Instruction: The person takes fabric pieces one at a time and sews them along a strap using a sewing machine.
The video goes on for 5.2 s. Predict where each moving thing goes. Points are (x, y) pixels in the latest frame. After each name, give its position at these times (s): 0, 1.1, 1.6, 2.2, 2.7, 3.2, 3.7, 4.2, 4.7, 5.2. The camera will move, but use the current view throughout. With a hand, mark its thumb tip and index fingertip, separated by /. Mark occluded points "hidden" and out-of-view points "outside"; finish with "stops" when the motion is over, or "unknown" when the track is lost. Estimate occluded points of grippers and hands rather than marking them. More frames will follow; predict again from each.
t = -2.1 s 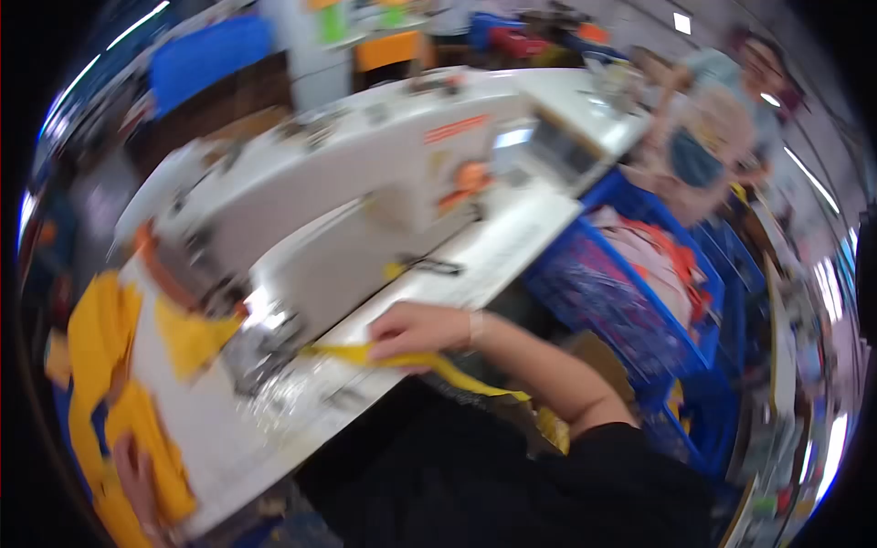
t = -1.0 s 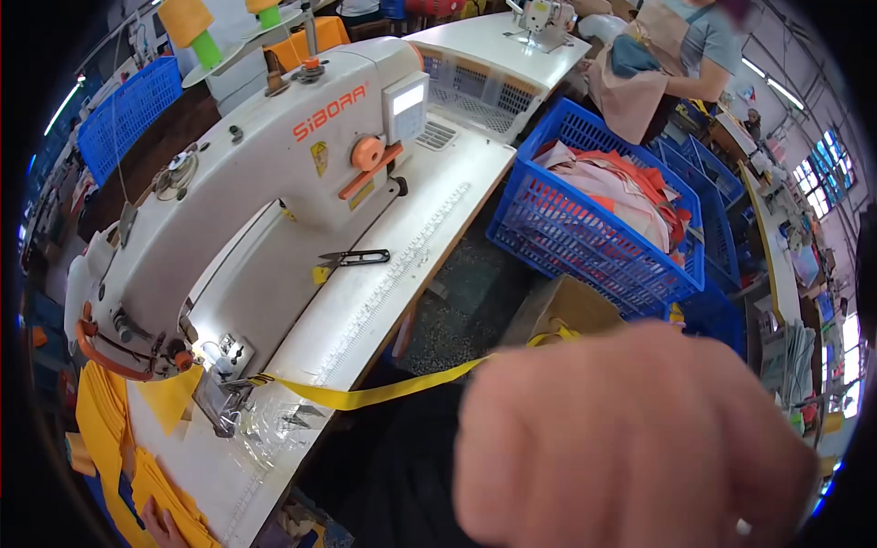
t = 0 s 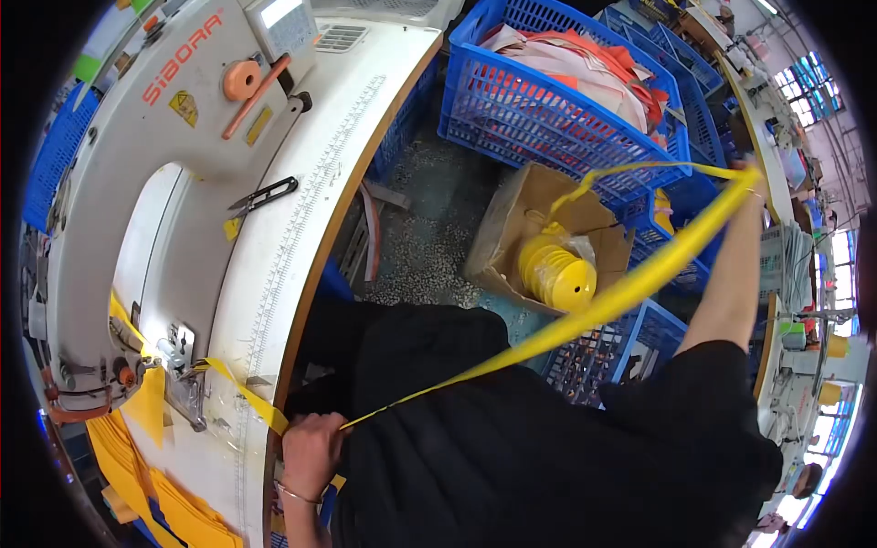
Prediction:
long yellow strap: (534, 345) hidden (168, 516) (168, 516) (168, 516) (168, 516) (168, 516) (171, 437) (167, 440) (159, 436)
yellow mesh fabric piece: hidden (193, 542) (193, 542) (205, 530) (203, 535) hidden (211, 462) (216, 452) (210, 441) (201, 439)

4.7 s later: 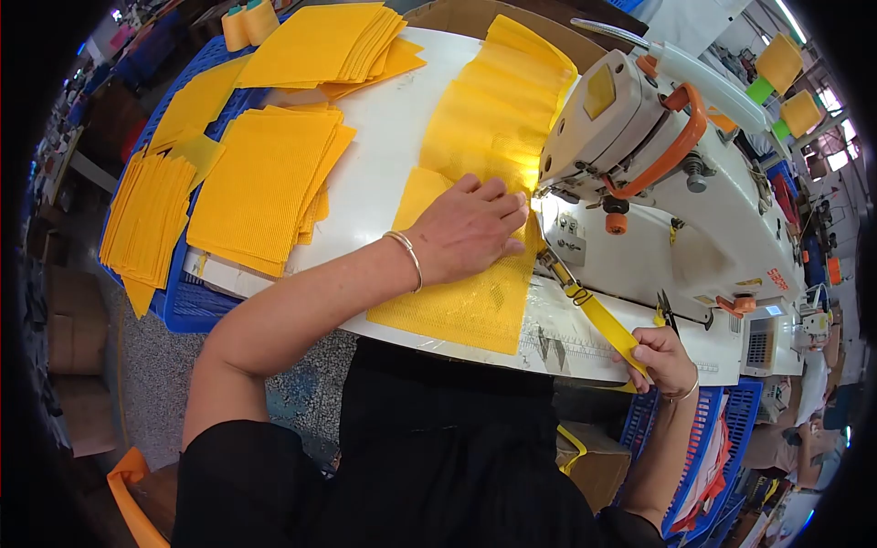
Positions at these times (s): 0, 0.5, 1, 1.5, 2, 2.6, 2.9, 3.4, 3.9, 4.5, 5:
long yellow strap: (611, 329) (623, 323) (632, 319) (631, 326) (632, 328) (602, 328) (585, 324) (585, 359) (585, 359) (585, 359) (606, 333)
yellow mesh fabric piece: (455, 264) (459, 254) (466, 236) (468, 200) (475, 172) (481, 145) (481, 136) stops
yellow mesh fabric piece: (260, 185) (260, 185) (260, 185) (260, 185) (260, 185) (260, 185) (260, 185) (260, 185) (259, 194) (406, 246) (449, 276)
black thread snips: (666, 312) (666, 312) (666, 312) (666, 312) (666, 312) (666, 312) (666, 312) (656, 296) (657, 289) stops
left hand: (514, 243)/(519, 209) (517, 236)/(524, 210) (521, 254)/(524, 228) (520, 251)/(528, 228) (521, 256)/(525, 234) (517, 250)/(519, 221) (520, 252)/(517, 218) (347, 173)/(361, 144) (265, 157)/(265, 157) (419, 210)/(417, 202) (502, 271)/(509, 231)
right hand: (629, 351)/(618, 359) (648, 355)/(632, 371) (675, 352)/(649, 376) (678, 357)/(653, 377) (674, 362)/(655, 378) (647, 358)/(645, 368) (642, 352)/(640, 362) (655, 336)/(663, 313) (385, 273)/(351, 234) (357, 361)/(331, 337) (624, 347)/(613, 337)

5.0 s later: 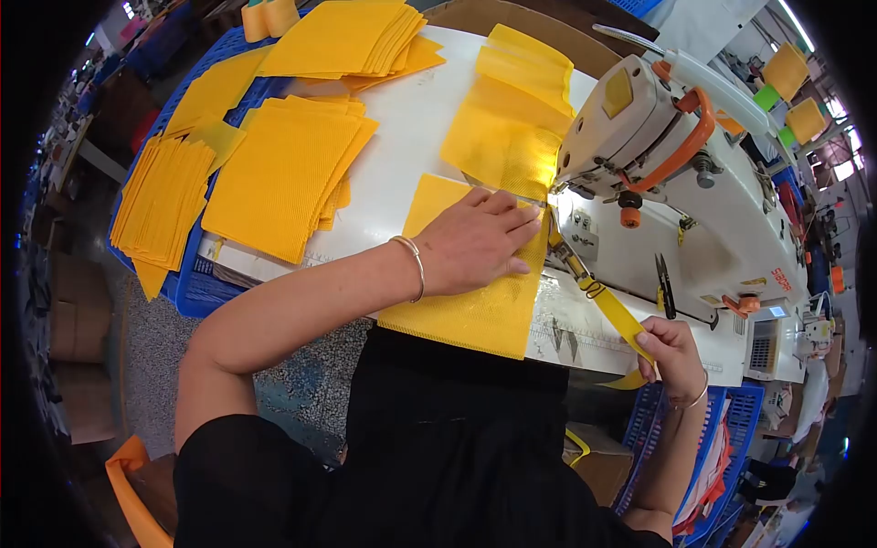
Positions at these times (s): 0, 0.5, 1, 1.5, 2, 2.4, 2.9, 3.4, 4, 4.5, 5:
long yellow strap: (621, 321) (624, 319) (630, 321) (647, 332) (648, 334) (648, 333) (645, 325) (640, 323) (585, 314) stops
yellow mesh fabric piece: (466, 267) (470, 261) (476, 255) (481, 230) (487, 200) (492, 172) (497, 149) (510, 130) (509, 123) stops
yellow mesh fabric piece: (279, 178) (279, 178) (279, 178) (279, 178) (279, 178) (279, 178) (279, 178) (279, 178) (290, 182) (246, 163) (449, 248)
left hand: (520, 262)/(527, 224) (531, 254)/(538, 217) (532, 247)/(537, 213) (537, 244)/(545, 215) (539, 248)/(538, 221) (536, 248)/(545, 222) (536, 246)/(538, 219) (535, 243)/(541, 207) (308, 159)/(308, 150) (251, 110)/(256, 112) (501, 239)/(498, 230)
right hand: (635, 339)/(624, 330) (640, 341)/(630, 351) (655, 348)/(642, 361) (693, 370)/(677, 382) (704, 380)/(687, 387) (706, 377)/(690, 384) (689, 359)/(681, 367) (666, 354)/(660, 362) (573, 325)/(567, 298) (330, 193)/(288, 169) (516, 353)/(508, 331)

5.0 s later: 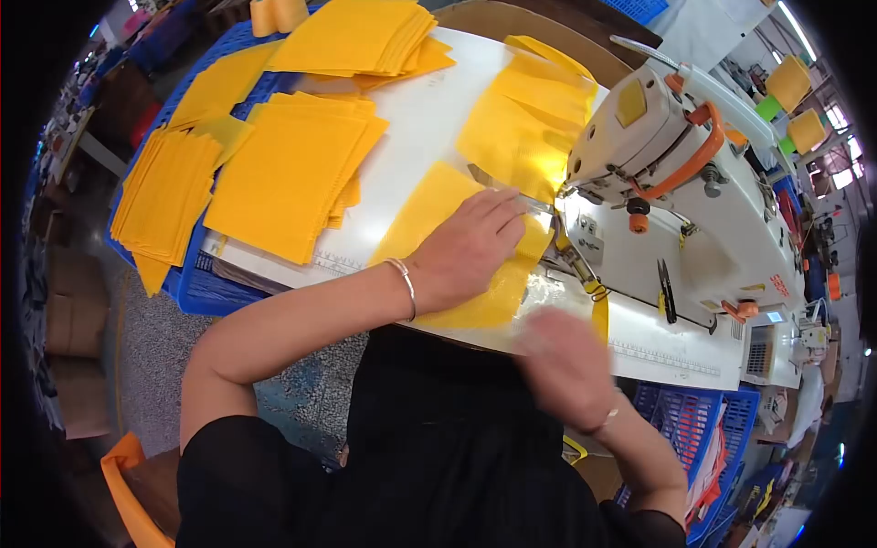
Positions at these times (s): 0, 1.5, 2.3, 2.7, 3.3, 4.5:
long yellow strap: (600, 318) (637, 327) (645, 338) (644, 339) (642, 333) (602, 302)
yellow mesh fabric piece: (459, 249) (484, 247) (499, 199) (495, 159) (505, 141) (520, 127)
left hand: (512, 242)/(509, 232) (543, 242)/(550, 216) (542, 250)/(554, 224) (537, 249)/(548, 222) (535, 249)/(543, 222) (304, 144)/(300, 147)
right hand: (525, 354)/(519, 332) (667, 358)/(654, 366) (682, 384)/(673, 385) (683, 383)/(676, 381) (675, 367)/(673, 367) (421, 222)/(398, 195)

